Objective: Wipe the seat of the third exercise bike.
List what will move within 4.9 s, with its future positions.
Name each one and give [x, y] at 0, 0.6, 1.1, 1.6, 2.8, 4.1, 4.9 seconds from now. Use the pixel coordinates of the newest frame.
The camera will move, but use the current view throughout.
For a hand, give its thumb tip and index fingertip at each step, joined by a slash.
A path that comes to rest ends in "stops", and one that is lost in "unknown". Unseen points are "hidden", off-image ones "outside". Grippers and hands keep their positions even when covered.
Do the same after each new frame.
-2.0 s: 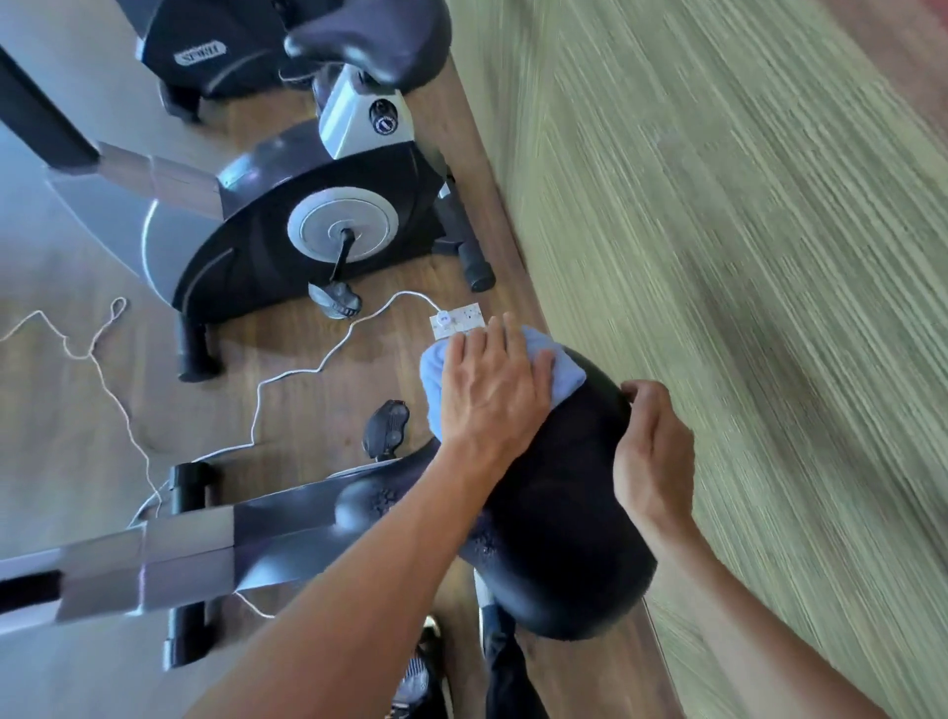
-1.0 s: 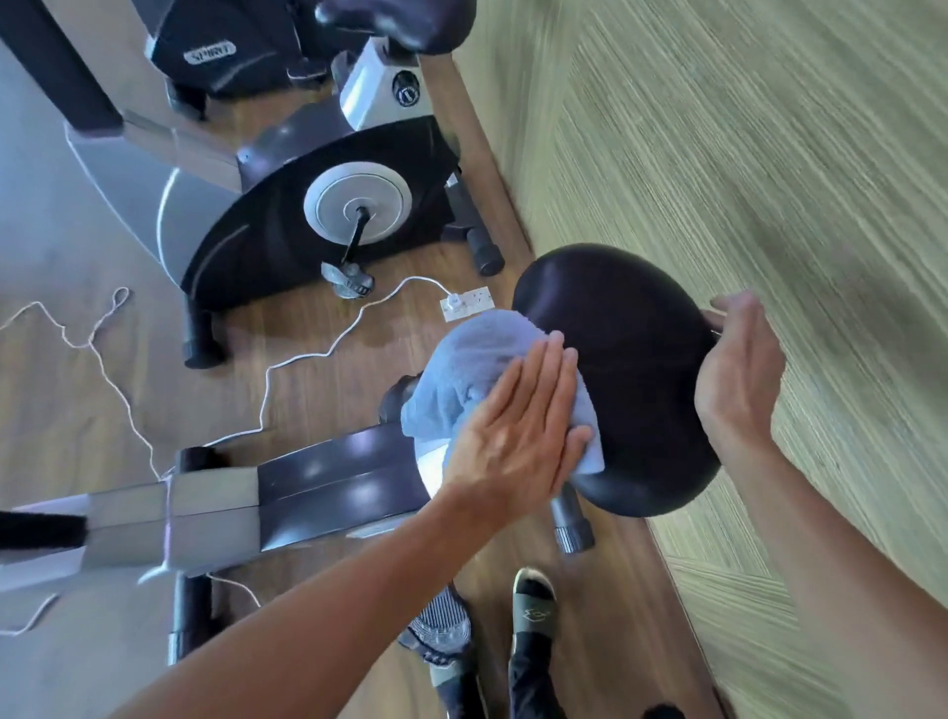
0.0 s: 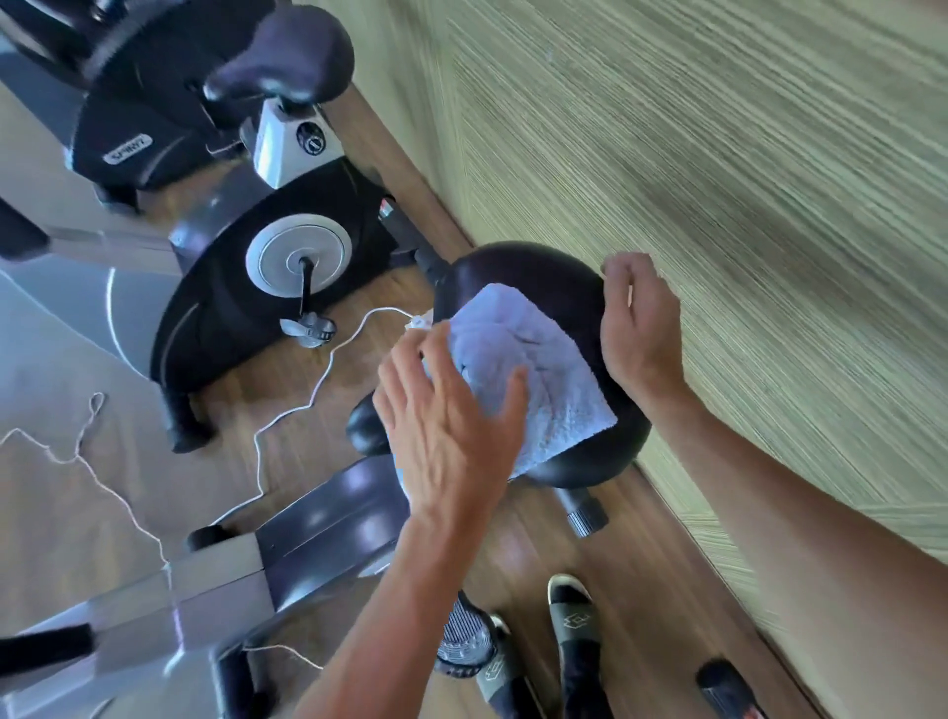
light blue cleaning cloth: [511, 383] [490, 373] [533, 352] [539, 366] [565, 333] [402, 407] [494, 341]
left hand: [515, 371]/[448, 335] [475, 392]/[461, 355] [478, 302]/[447, 301] [506, 358]/[485, 307] [626, 326]/[625, 271] [400, 365]/[383, 349] [548, 311]/[514, 259]
right hand: [620, 266]/[600, 278] [506, 357]/[506, 325] [555, 337]/[579, 305] [563, 375]/[613, 334] [721, 283]/[627, 299] [641, 304]/[607, 311] [654, 303]/[608, 320]

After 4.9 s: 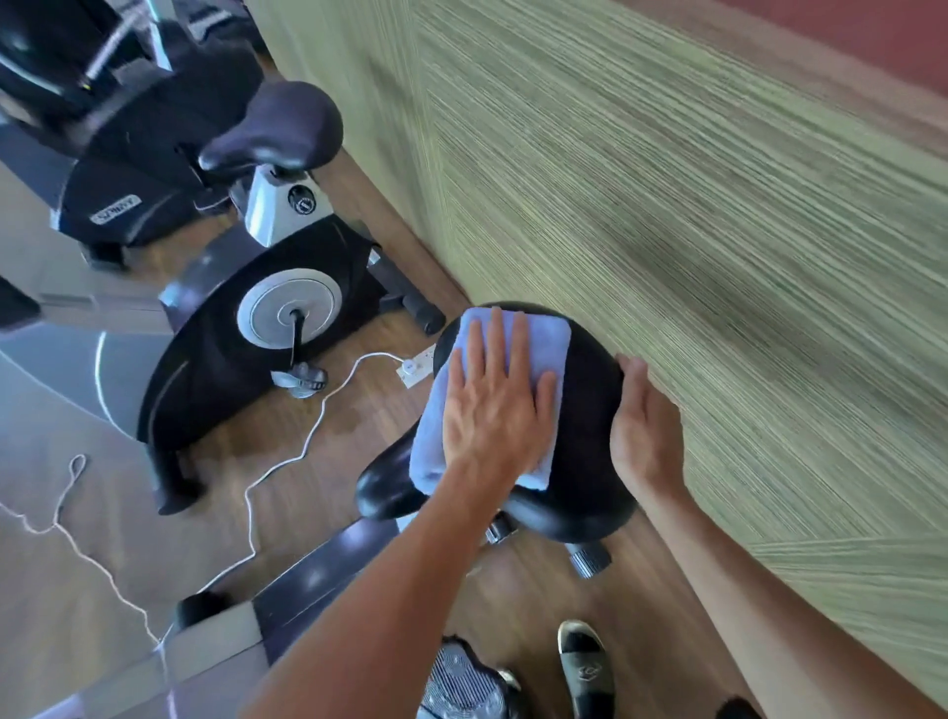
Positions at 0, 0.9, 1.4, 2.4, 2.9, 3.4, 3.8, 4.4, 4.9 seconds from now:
light blue cleaning cloth: [495, 400] [535, 345] [578, 375] [489, 445] [468, 346] [534, 375] [498, 390] [418, 440] [467, 380]
left hand: [545, 370]/[509, 321] [612, 324]/[584, 335] [657, 377]/[623, 387] [539, 432]/[531, 388] [498, 291]/[483, 301] [587, 362]/[583, 325] [548, 364]/[523, 322] [428, 366]/[428, 405] [504, 345]/[482, 318]
right hand: [644, 360]/[601, 374] [651, 360]/[663, 338] [829, 391]/[775, 369] [703, 403]/[659, 395] [621, 356]/[612, 331] [654, 360]/[635, 340] [632, 344]/[628, 325] [506, 336]/[510, 307] [541, 322]/[545, 291]

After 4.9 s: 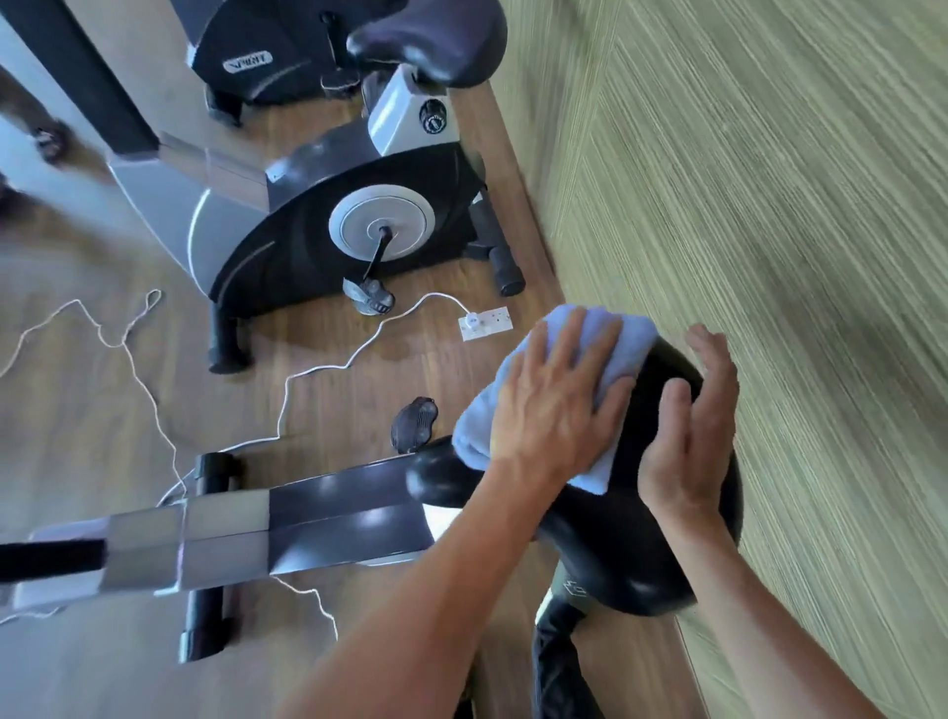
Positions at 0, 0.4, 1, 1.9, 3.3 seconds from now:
light blue cleaning cloth: [558, 397] [514, 424] [516, 432] [660, 527] [561, 456]
left hand: [616, 379]/[600, 336] [583, 394]/[535, 348] [582, 395]/[548, 347] [701, 614]/[744, 589] [629, 456]/[623, 406]
right hand: [679, 379]/[688, 338] [848, 480]/[811, 431] [857, 519]/[821, 472] outside/[895, 461] [761, 494]/[732, 447]

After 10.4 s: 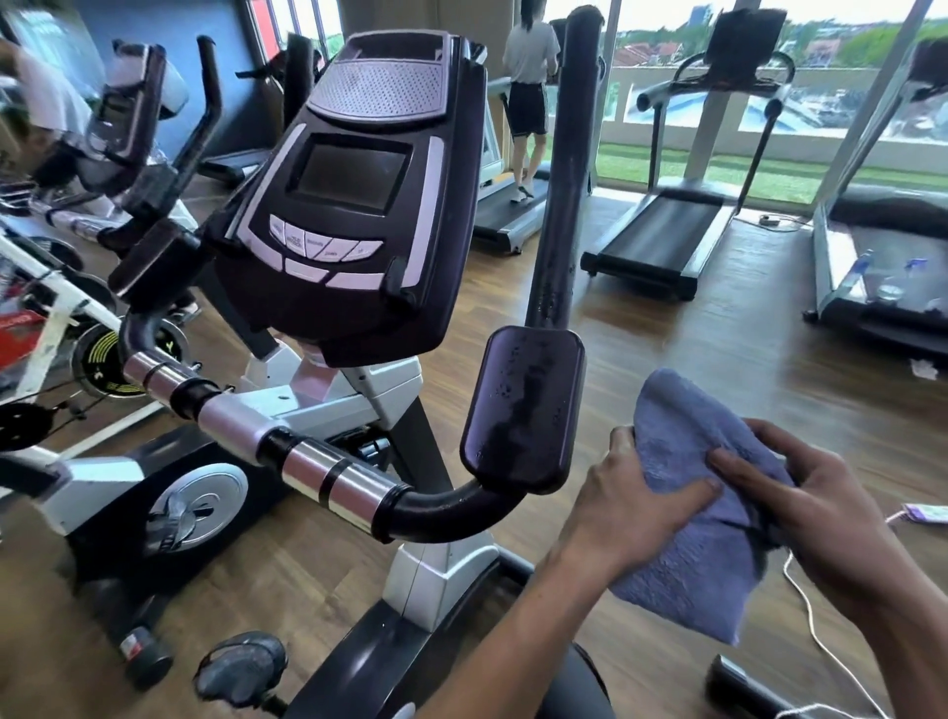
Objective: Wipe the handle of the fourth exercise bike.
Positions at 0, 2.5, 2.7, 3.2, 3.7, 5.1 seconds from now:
light blue cleaning cloth: [696, 501] [646, 490] [676, 488] [659, 496] [663, 484] [761, 477]
left hand: [717, 478]/[655, 448] [581, 414]/[564, 428] [702, 504]/[668, 448] [674, 413]/[658, 451] [669, 410]/[660, 446] [849, 494]/[749, 407]
right hand: [718, 460]/[703, 433] [653, 473]/[663, 442] [647, 439]/[659, 426] [703, 424]/[721, 431] [702, 417]/[740, 406] [831, 417]/[750, 415]

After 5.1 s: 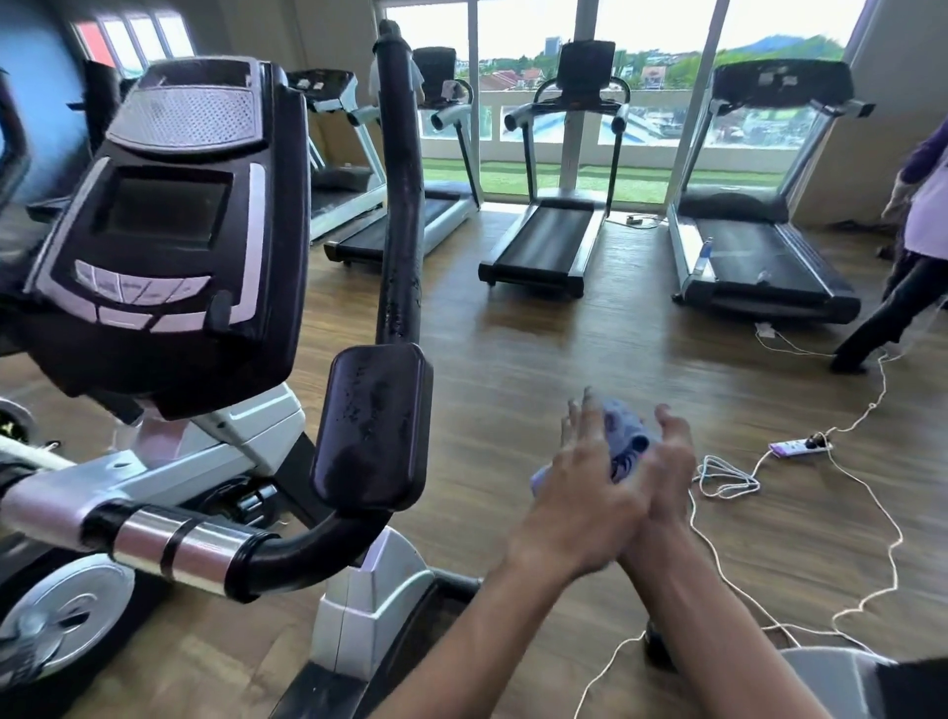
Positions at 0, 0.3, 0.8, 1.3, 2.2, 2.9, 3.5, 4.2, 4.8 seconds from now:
light blue cleaning cloth: [610, 448] [588, 369] [403, 157] [404, 146] [410, 201] [401, 157] [401, 155] [409, 246] [407, 261]
left hand: [673, 448]/[597, 387] [621, 373]/[580, 316] [406, 152]/[342, 123] [439, 164]/[355, 106] [446, 209]/[372, 147] [434, 159]/[358, 106] [435, 171]/[355, 109] [439, 257]/[375, 181] [442, 290]/[369, 210]
right hand: [647, 384]/[597, 394] [646, 345]/[585, 335] [383, 150]/[405, 183] [404, 15]/[394, 71] [397, 44]/[397, 25] [395, 48]/[394, 35] [400, 43]/[401, 35] [404, 42]/[394, 23] [402, 43]/[398, 26]

